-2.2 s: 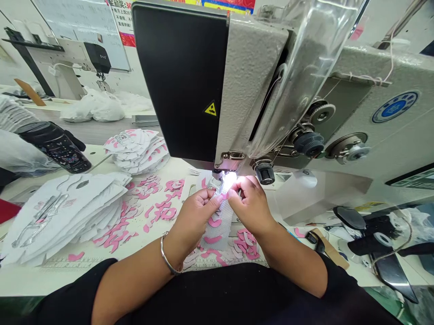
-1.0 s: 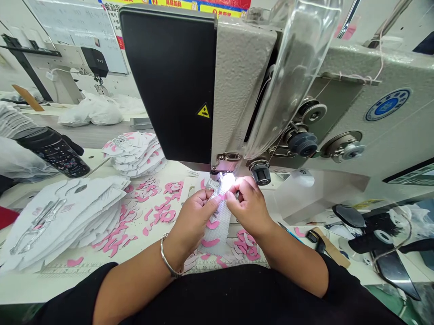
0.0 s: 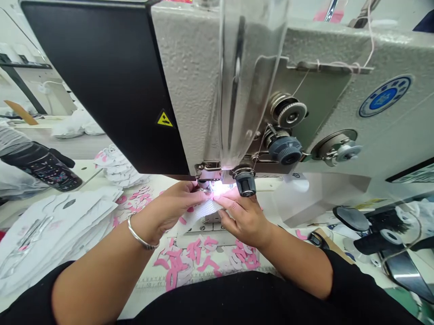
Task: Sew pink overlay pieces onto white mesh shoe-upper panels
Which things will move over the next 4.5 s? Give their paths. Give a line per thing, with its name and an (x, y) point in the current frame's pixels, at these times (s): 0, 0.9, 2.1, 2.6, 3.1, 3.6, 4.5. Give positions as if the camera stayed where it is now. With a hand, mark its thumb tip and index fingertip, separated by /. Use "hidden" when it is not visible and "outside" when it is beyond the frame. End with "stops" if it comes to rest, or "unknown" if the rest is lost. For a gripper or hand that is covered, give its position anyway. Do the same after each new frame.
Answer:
white mesh shoe-upper panel: (203, 209) (206, 205) (211, 201) (217, 196) (215, 197) (214, 197) (219, 199)
left hand: (213, 194)/(210, 195) (211, 194)/(204, 199) (203, 197)/(198, 189) (216, 210)/(219, 197) (214, 210)/(220, 197) (213, 209)/(217, 198) (206, 208)/(213, 198)
right hand: (222, 211)/(214, 199) (224, 207)/(213, 196) (225, 205)/(215, 196) (229, 203)/(222, 192) (229, 202)/(222, 194) (232, 202)/(224, 197) (229, 212)/(217, 207)

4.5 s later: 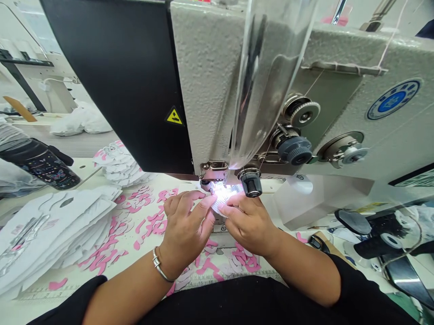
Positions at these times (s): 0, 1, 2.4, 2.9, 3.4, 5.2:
white mesh shoe-upper panel: (221, 200) (222, 201) (239, 190) hidden hidden hidden
left hand: (208, 209)/(215, 199) (207, 209)/(214, 198) (220, 216)/(213, 196) (219, 217)/(213, 199) (218, 219)/(213, 200) (204, 323)/(201, 258)
right hand: (231, 213)/(219, 208) (229, 213)/(219, 203) (240, 177)/(239, 181) unknown

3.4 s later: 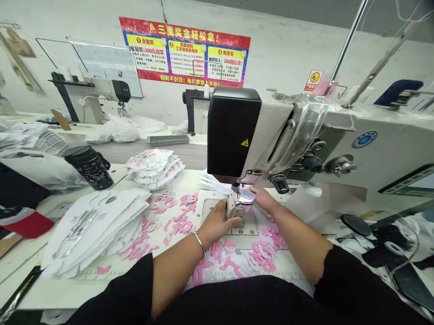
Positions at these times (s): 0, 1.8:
left hand: (241, 218)/(234, 203) (251, 278)/(240, 239)
right hand: (247, 187)/(248, 188) (234, 275)/(228, 247)

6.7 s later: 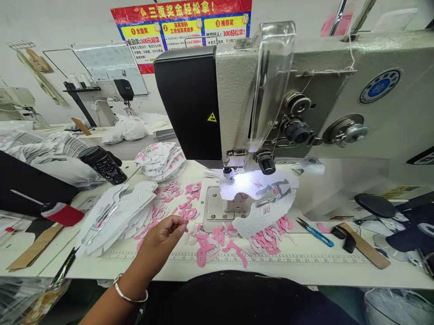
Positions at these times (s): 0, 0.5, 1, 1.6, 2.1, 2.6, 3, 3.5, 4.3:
white mesh shoe-upper panel with grey print: (264, 197) (264, 197) (264, 197) (245, 187) stops
small pink overlay piece: (184, 227) (191, 220) (226, 188) (229, 186) (231, 187) stops
left hand: (187, 225)/(185, 226) (195, 217)/(191, 220) (227, 186)/(223, 187) (230, 185)/(226, 187) (231, 186)/(225, 189) (233, 189)/(227, 192) stops

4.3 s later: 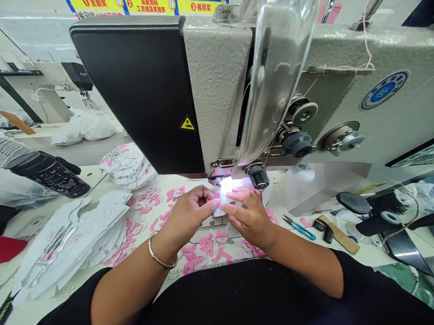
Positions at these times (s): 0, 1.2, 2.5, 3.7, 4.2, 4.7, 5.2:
white mesh shoe-upper panel with grey print: (233, 192) (230, 194) (225, 194) (226, 194) (227, 195) (229, 195) (266, 196)
left hand: (220, 200)/(214, 204) (223, 191)/(216, 186) (222, 188)/(215, 189) (220, 191)/(218, 185) (219, 191)/(219, 187) (218, 190)/(218, 189) (219, 182)/(215, 186)
right hand: (232, 208)/(223, 207) (234, 204)/(225, 205) (233, 201)/(224, 201) (232, 199)/(221, 195) (232, 197)/(225, 198) (232, 198)/(223, 194) (228, 208)/(222, 192)

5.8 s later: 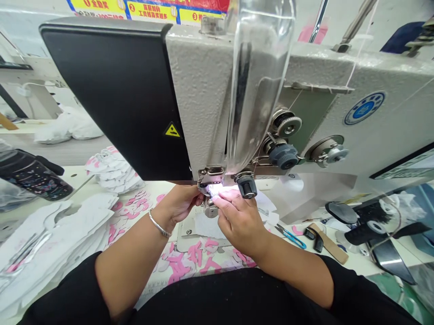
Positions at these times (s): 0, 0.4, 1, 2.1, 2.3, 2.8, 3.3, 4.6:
white mesh shoe-upper panel with grey print: (237, 206) (233, 212) (235, 197) (241, 195) stops
small pink overlay piece: hidden hidden hidden hidden (162, 232) (159, 229) (181, 256) (221, 274)
left hand: (211, 186)/(204, 192) (207, 217)/(203, 215) (212, 195)/(203, 199) (140, 241)/(143, 241) (156, 235)/(156, 234) (161, 232)/(160, 230) (183, 259)/(182, 255) (221, 275)/(215, 276)
right hand: (222, 211)/(213, 199) (223, 209)/(215, 199) (230, 218)/(222, 208) (264, 232)/(258, 227) (264, 225)/(260, 221) (263, 223)/(259, 220) (256, 233)/(251, 230) (222, 271)/(227, 270)

